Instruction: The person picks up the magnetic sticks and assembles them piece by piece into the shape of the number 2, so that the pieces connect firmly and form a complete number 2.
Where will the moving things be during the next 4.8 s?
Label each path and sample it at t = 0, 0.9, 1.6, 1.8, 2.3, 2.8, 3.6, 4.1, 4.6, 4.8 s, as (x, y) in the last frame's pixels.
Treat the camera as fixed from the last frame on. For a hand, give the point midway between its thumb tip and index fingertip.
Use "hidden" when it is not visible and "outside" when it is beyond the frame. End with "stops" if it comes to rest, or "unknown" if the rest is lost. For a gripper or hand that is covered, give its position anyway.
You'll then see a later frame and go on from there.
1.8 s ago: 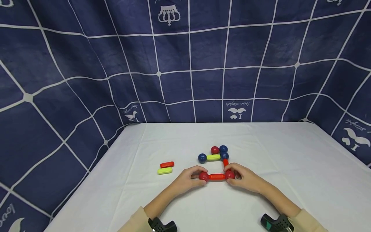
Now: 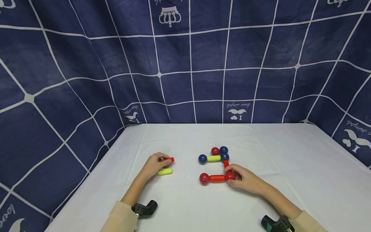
red magnetic stick: (170, 160) (193, 185) (204, 193) stops
left hand: (169, 163) (194, 183) (203, 192) stops
right hand: (224, 179) (225, 179) (224, 179) (224, 179) (224, 179) (224, 180) (225, 172) (233, 160) (226, 148) (225, 148)

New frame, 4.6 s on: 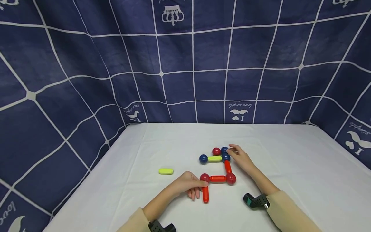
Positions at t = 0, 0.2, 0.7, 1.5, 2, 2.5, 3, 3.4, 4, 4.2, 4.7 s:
blue magnetic ball: (225, 150) (225, 151) (221, 150) (218, 151) (225, 148) (229, 160) (223, 190) (216, 205) (210, 207) (209, 207) (206, 207)
red magnetic ball: (216, 151) (216, 151) (212, 152) (207, 153) stops
right hand: (228, 149) (226, 149) (226, 148) (216, 150) (223, 147) (226, 160) (219, 192) (212, 208) (208, 210) (206, 211) (209, 199)

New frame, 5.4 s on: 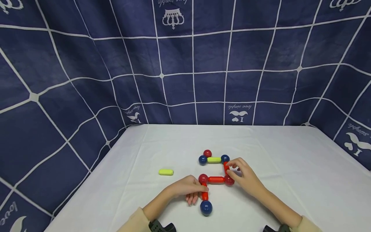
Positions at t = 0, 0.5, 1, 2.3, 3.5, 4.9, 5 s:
yellow-green magnetic stick: (166, 172) (166, 172) (166, 172) (166, 172) (193, 171) (223, 207) (223, 208)
left hand: (203, 197) (203, 197) (203, 197) (176, 170) (190, 176) (219, 214) (218, 215)
right hand: (226, 171) (217, 162) (224, 172) (226, 181) stops

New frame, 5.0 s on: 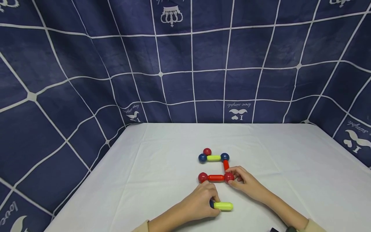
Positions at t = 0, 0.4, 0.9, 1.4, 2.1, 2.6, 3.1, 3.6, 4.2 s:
red magnetic ball: (208, 151) (208, 151) (208, 151) (208, 151) (208, 151) (208, 151) (216, 155) (228, 169) (238, 195)
right hand: (226, 179) (226, 179) (226, 178) (228, 160) (208, 151) (206, 152) (215, 155) (228, 170) (235, 195)

